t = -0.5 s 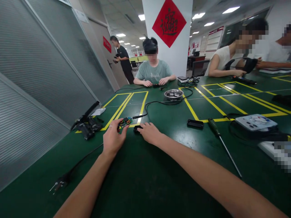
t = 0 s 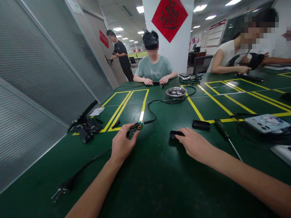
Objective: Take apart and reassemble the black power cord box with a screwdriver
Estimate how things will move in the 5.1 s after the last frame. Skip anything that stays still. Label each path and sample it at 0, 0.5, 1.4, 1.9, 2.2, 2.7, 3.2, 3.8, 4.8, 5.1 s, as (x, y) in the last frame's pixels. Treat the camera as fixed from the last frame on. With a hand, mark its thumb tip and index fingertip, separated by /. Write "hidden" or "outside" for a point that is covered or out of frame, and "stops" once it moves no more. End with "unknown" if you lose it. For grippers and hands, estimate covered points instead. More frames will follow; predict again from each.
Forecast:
power cord with inline circuit board: (135, 128) (154, 134) (177, 151) (179, 154) stops
black box bottom shell: (177, 135) (177, 153) (177, 153) (180, 159) stops
black box top cover: (201, 125) (201, 125) (201, 125) (201, 125) (201, 125) (201, 125) (200, 131) (202, 132) (193, 143) (192, 145)
left hand: (139, 131)/(136, 125) (155, 140)/(153, 131) (175, 162)/(177, 145) (175, 163)/(180, 151) (173, 164)/(177, 147) (166, 155)/(169, 156) stops
right hand: (184, 143)/(175, 137) (189, 149)/(183, 135) (193, 150)/(185, 144) (193, 154)/(190, 155) (192, 154)/(189, 155) (193, 154)/(189, 152) (201, 137)/(199, 127) (206, 134)/(202, 124) (196, 151)/(188, 134) (194, 155)/(184, 134)

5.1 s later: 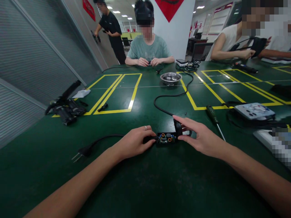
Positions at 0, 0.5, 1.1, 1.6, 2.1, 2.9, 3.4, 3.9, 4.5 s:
black box bottom shell: (167, 143) (165, 144) (165, 142) (165, 142) (165, 142) (173, 142) stops
black box top cover: (180, 128) (171, 133) (166, 136) (165, 136) (166, 136) (173, 136) stops
green-handled screwdriver: (216, 124) (216, 124) (216, 124) (216, 124) (216, 124) (219, 129) (225, 116) (232, 109) (223, 112)
left hand: (154, 140)/(157, 139) (155, 140)/(157, 139) (155, 140)/(159, 138) (163, 145)/(167, 131) (162, 144)/(167, 131) (164, 146)/(177, 135) (164, 147)/(175, 135) (166, 149)/(175, 138) (167, 147)/(176, 139)
right hand: (181, 138)/(173, 116) (178, 140)/(167, 125) (175, 142)/(165, 138) (173, 145)/(165, 134) (174, 144)/(166, 133) (209, 115)/(217, 117) (222, 98)/(219, 106) (235, 100)/(251, 93) (216, 111)/(227, 103)

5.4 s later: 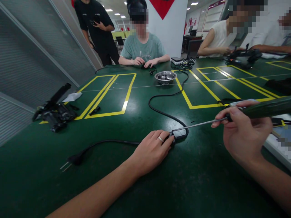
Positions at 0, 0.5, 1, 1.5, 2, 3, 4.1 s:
green-handled screwdriver: (227, 117) (227, 117) (227, 118) (224, 118) (220, 116) (218, 114) (217, 113)
right hand: (230, 110)/(236, 105) (229, 109)/(237, 104) (228, 110)/(238, 105) (225, 108)/(231, 105) (223, 108)/(225, 101) (231, 103)/(226, 104) (229, 103)/(226, 103)

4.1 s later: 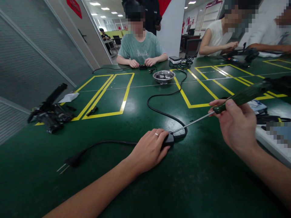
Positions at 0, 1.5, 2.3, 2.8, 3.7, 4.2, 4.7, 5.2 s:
green-handled screwdriver: (216, 111) (233, 107) (234, 108) (216, 113) (205, 117) stops
tiny black screw: (191, 121) (191, 121) (192, 121) (167, 132) (160, 138) (160, 139) hidden hidden
left hand: (169, 146)/(170, 135) (168, 146)/(172, 135) (160, 147)/(159, 134) (165, 147)/(162, 132) (166, 148)/(162, 134) stops
right hand: (227, 101)/(224, 101) (258, 89)/(246, 96) (253, 92)/(251, 93) (237, 98)/(225, 103) (219, 104)/(211, 108) (219, 104)/(211, 107) (218, 104)/(210, 109) (216, 108)/(211, 110)

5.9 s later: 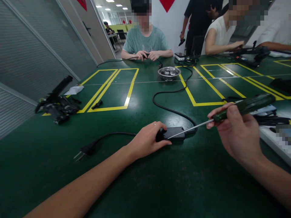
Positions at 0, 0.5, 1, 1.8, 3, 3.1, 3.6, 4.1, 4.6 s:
right hand: (230, 106)/(223, 107) (224, 114)/(219, 110) (225, 114)/(223, 114) (220, 111)/(215, 108) (222, 111)/(218, 107) (223, 113)/(219, 101) (220, 111)/(217, 111) (217, 111)/(212, 115) (217, 112)/(214, 113)

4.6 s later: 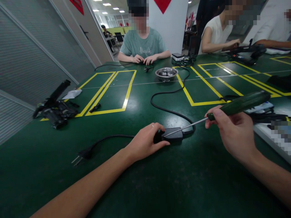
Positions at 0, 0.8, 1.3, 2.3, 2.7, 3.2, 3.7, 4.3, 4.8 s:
power cord with inline circuit board: (171, 134) (172, 134) (173, 134) (107, 115) (108, 117) (107, 118) (107, 118) (110, 118) (108, 111)
black box bottom shell: (172, 139) (174, 139) (179, 140) (109, 119) (110, 121) (105, 121) stops
black box top cover: (172, 133) (172, 133) (175, 133) (108, 114) (109, 115) (139, 122) (168, 117) (196, 107) (192, 107)
green-handled screwdriver: (210, 117) (213, 111) (212, 125) (215, 117) stops
left hand: (168, 144)/(165, 132) (168, 144)/(165, 132) (179, 147)/(179, 128) (113, 118)/(111, 111) (112, 119)/(113, 111) (144, 129)/(142, 113) (140, 125)/(136, 110) (113, 121)/(112, 116) (116, 113)/(108, 111)
right hand: (214, 112)/(210, 113) (221, 100)/(214, 106) (200, 114)/(203, 115) (204, 110)/(211, 112) (180, 105)/(179, 104) (159, 129)/(159, 114) (172, 116)/(171, 111) (202, 97)/(190, 101) (192, 103)/(191, 101)

